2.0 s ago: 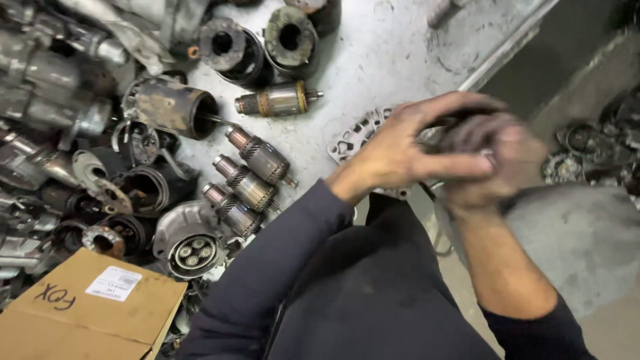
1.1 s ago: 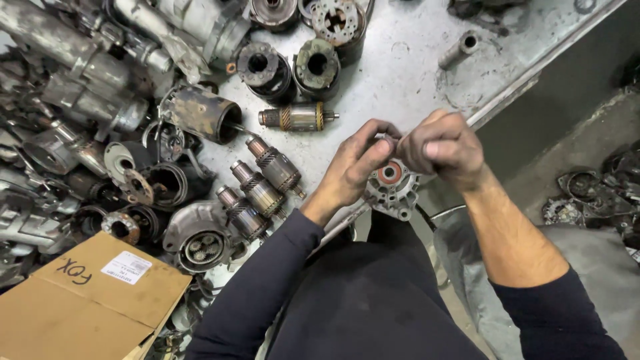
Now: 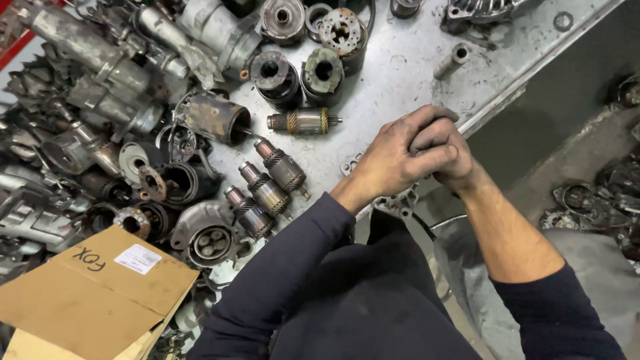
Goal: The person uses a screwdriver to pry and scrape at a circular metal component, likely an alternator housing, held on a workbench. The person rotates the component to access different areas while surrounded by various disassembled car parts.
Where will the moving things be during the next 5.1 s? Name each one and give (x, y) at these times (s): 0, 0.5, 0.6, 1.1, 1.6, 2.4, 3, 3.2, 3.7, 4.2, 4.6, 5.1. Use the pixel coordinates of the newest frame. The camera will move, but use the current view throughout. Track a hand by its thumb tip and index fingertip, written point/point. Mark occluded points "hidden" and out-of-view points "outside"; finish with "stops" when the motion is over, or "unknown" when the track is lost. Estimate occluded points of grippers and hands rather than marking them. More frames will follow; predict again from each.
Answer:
screwdriver with silver end cap: hidden hidden hidden hidden hidden (457, 185) (415, 172) (412, 180) (417, 179) (421, 178) (419, 179) (412, 167)
left hand: (450, 156)/(454, 118) (456, 158)/(419, 102) (453, 161)/(428, 130) (455, 189)/(466, 138) (462, 198)/(458, 188) (479, 200)/(473, 178) (434, 174)/(434, 161) (442, 175)/(429, 174) (442, 193)/(429, 159) (435, 194)/(434, 173) (434, 199)/(442, 179) (447, 179)/(419, 130)
right hand: (428, 155)/(423, 156) (420, 146)/(402, 135) (421, 139)/(408, 134) (431, 140)/(419, 135) (411, 168)/(399, 158) (440, 184)/(407, 165) (425, 193)/(444, 131) (457, 153)/(452, 130) (410, 152)/(385, 129) (413, 151)/(390, 145) (406, 156)/(391, 133) (419, 171)/(414, 177)

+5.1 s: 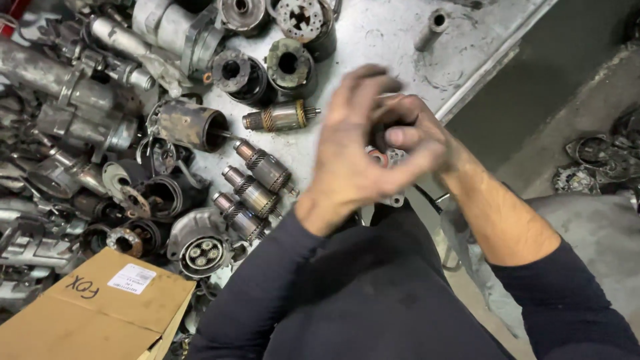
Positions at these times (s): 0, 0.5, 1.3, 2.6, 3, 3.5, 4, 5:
screwdriver with silver end cap: (385, 135) hidden hidden (375, 147) (375, 152) (384, 156) (392, 160) hidden
left hand: (418, 142)/(382, 94) (412, 165)/(411, 121) (428, 148)/(412, 108) (390, 175)/(397, 110) (392, 181)/(393, 114) (411, 179)/(403, 149) (412, 185)/(397, 126) (452, 183)/(446, 154)
right hand: (393, 138)/(389, 145) (376, 159)/(358, 138) (419, 105)/(408, 103) (393, 135)/(393, 150) (396, 154)/(402, 164) (380, 169)/(364, 173) (390, 147)/(377, 144) (411, 143)/(392, 126)

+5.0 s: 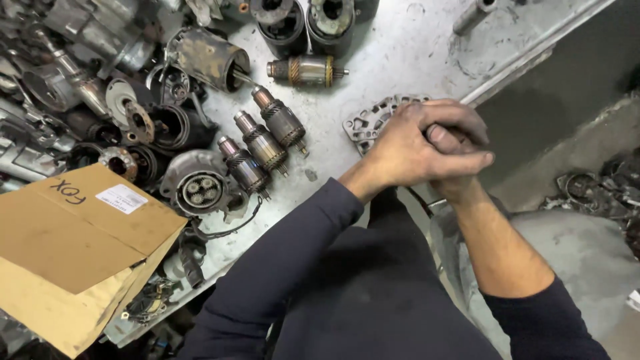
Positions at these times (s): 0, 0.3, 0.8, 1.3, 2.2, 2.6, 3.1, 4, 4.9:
left hand: (481, 167)/(477, 142) (483, 165)/(478, 139) (475, 155)/(463, 118) (483, 152)/(465, 122) (467, 152)/(462, 141) (416, 94)/(433, 67) (409, 98)/(423, 86) (420, 100)/(418, 86) (457, 116)/(451, 80)
right hand: (440, 129)/(423, 112) (439, 136)/(424, 114) (419, 140)/(406, 123) (410, 145)/(400, 132) (418, 126)/(413, 118) (453, 57)/(434, 92) (431, 87)/(430, 111) (437, 94)/(438, 109) (425, 105)/(410, 98)

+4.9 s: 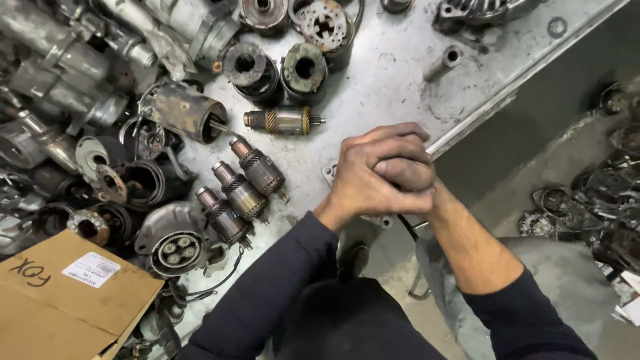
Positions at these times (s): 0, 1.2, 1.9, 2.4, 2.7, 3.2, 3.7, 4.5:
screwdriver with silver end cap: hidden hidden (414, 167) (398, 179) (402, 177) (403, 169) (398, 174) hidden
left hand: (424, 188)/(418, 153) (448, 183)/(416, 124) (431, 207)/(439, 176) (431, 175)/(429, 165) (430, 177)/(412, 169) (415, 185)/(419, 162) (414, 195)/(397, 143) (460, 191)/(460, 176)
right hand: (396, 157)/(382, 148) (396, 158)/(386, 153) (409, 160)/(407, 167) (451, 121)/(440, 115) (412, 139)/(405, 122) (385, 147)/(370, 141) (408, 159)/(403, 139) (458, 159)/(443, 164)

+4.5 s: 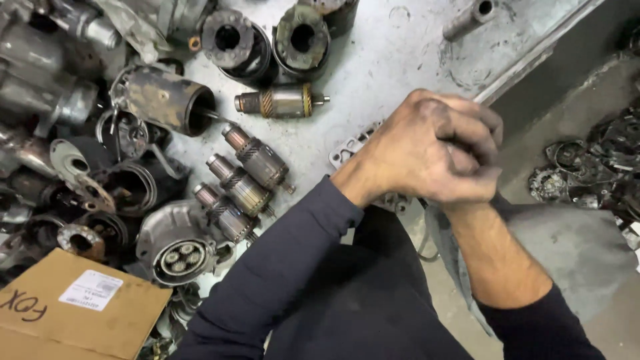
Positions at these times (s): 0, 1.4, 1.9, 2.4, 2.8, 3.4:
left hand: (484, 179)/(483, 159) (471, 174)/(470, 133) (456, 202)/(480, 157) (464, 181)/(445, 137) (459, 197)/(461, 162) (449, 200)/(412, 112)
right hand: (475, 128)/(457, 136) (412, 152)/(411, 155) (434, 141)/(412, 124) (403, 155)/(393, 155) (435, 171)/(433, 184) (385, 170)/(386, 160)

